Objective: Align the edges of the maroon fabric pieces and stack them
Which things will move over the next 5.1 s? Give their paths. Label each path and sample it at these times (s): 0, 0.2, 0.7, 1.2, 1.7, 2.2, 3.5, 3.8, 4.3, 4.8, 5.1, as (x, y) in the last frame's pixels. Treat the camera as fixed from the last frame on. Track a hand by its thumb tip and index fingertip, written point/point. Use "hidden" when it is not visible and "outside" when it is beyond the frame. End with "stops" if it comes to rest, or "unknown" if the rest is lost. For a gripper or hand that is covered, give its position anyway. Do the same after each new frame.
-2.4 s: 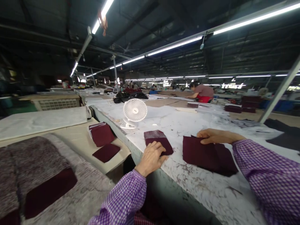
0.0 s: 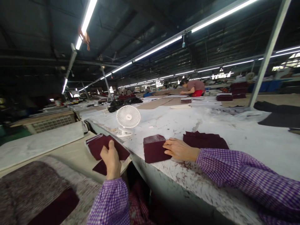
maroon fabric piece: hidden (152, 148) (174, 176) (176, 177) (177, 178) (174, 177) (172, 177) (171, 176) (177, 172) (206, 142) (206, 142)
right hand: (166, 152)/(163, 151) (165, 145)/(164, 148) (176, 161)/(166, 145) (181, 148)/(178, 151) (179, 151)/(174, 152) (179, 154)/(174, 156) (173, 156)/(158, 157) (169, 156)/(154, 159) (172, 152)/(175, 152) (196, 134)/(194, 133) (180, 145)/(177, 148)

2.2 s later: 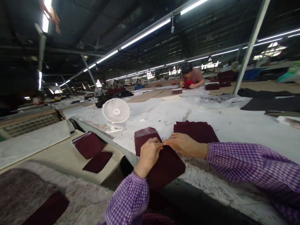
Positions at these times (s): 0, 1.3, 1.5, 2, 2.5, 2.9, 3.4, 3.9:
maroon fabric piece: (165, 167) (161, 168) (160, 168) (166, 163) (192, 130) stops
maroon fabric piece: (144, 137) (144, 137) (144, 137) (144, 137) (144, 137) (147, 142) (148, 147) (116, 142)
left hand: (161, 146)/(165, 149) (142, 155)/(145, 155) (140, 154)/(144, 154) (143, 157)/(146, 153) (151, 163)/(146, 156) (151, 152)/(153, 154) (144, 144)/(144, 147) (121, 140)/(122, 139)
right hand: (169, 145)/(165, 147) (164, 147)/(150, 150) (160, 148)/(146, 152) (163, 144)/(166, 143) (186, 123)/(184, 123) (170, 135)/(168, 138) (156, 145)/(155, 145) (154, 143)/(154, 144)

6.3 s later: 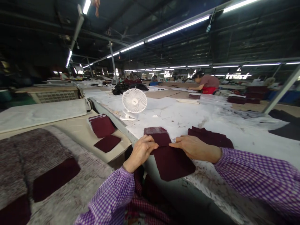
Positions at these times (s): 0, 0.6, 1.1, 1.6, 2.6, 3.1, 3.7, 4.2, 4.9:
maroon fabric piece: (173, 162) (173, 163) (181, 166) (214, 141) stops
maroon fabric piece: (158, 136) (158, 136) (158, 136) (160, 136) (159, 139) (163, 147) (172, 165) (166, 153) (170, 158)
left hand: (157, 145)/(159, 148) (153, 146)/(155, 150) (159, 164)/(159, 146) (150, 144)/(154, 143) (152, 130)/(150, 131) unknown
right hand: (184, 146)/(169, 146) (174, 145)/(156, 147) (179, 145)/(182, 145) (186, 137)/(179, 131) (167, 144)/(165, 142) (168, 136)/(166, 140) (167, 146)/(163, 130) (173, 140)/(169, 126) (178, 144)/(173, 143)

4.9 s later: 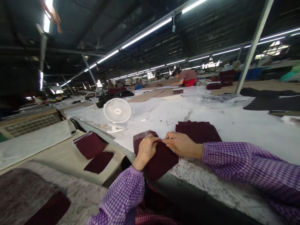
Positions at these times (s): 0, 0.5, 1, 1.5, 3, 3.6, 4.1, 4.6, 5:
maroon fabric piece: (161, 161) (161, 161) (162, 160) (163, 160) (161, 159) (161, 159) (160, 157) (198, 132) (198, 132)
maroon fabric piece: (140, 141) (140, 141) (140, 141) (140, 141) (140, 141) (140, 141) (140, 141) (140, 141) (143, 146)
left hand: (156, 143)/(161, 140) (156, 142)/(162, 140) (156, 143)/(162, 144) (156, 142)/(161, 140) (146, 147)/(148, 148) (139, 150)/(141, 153) (148, 167)/(142, 149) (140, 152)/(143, 153) (139, 151)/(141, 155)
right hand: (167, 144)/(163, 144) (167, 145)/(164, 145) (167, 141)/(162, 142) (167, 142)/(165, 144) (163, 142)/(152, 146) (156, 144)/(144, 148) (153, 149)/(154, 145) (182, 128)/(180, 125) (155, 145)/(160, 148)

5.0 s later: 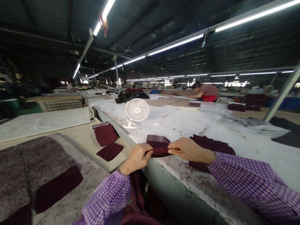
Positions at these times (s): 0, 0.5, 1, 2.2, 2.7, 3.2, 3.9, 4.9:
maroon fabric piece: (159, 147) (165, 150) (126, 129) (176, 169) (176, 169) (177, 170) (174, 167) (173, 167)
left hand: (152, 151)/(153, 155) (164, 148)/(164, 149) (119, 125)/(122, 127) (173, 146)/(173, 145) (172, 149)/(176, 152) (173, 150)/(175, 151) (161, 152)/(163, 154) (157, 160)/(155, 153)
right hand: (169, 150)/(172, 154) (170, 142)/(169, 146) (169, 155)/(168, 153) (179, 154)/(175, 141) (180, 156)/(178, 154) (182, 153)/(175, 150) (181, 153)/(167, 152) (169, 153)/(159, 147)

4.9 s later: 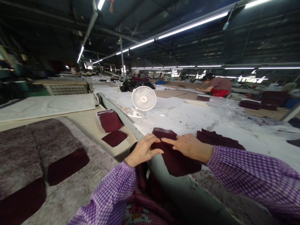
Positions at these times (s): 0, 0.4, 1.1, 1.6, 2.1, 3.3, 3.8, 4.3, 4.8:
maroon fabric piece: (180, 159) (193, 158) (241, 146) stops
maroon fabric piece: (165, 134) (165, 134) (171, 142) (174, 142) (134, 124) (173, 142) (164, 139) (147, 133) (152, 131)
maroon fabric piece: hidden hidden hidden hidden (164, 141) (164, 141) (164, 141) (163, 151) (165, 146)
left hand: (162, 150)/(161, 143) (160, 148)/(164, 146) (165, 147)/(166, 150) (172, 137)/(170, 142) (123, 114)/(123, 120) (172, 141)/(169, 153) (152, 125)/(150, 135) (141, 115)/(138, 116) (154, 122)/(150, 120)
right hand: (175, 145)/(164, 138) (183, 141)/(185, 144) (182, 153)/(178, 144) (177, 145)/(176, 144) (176, 148)/(173, 145) (187, 130)/(182, 135) (176, 148)/(170, 145) (169, 144)/(168, 137) (166, 125)/(165, 130)

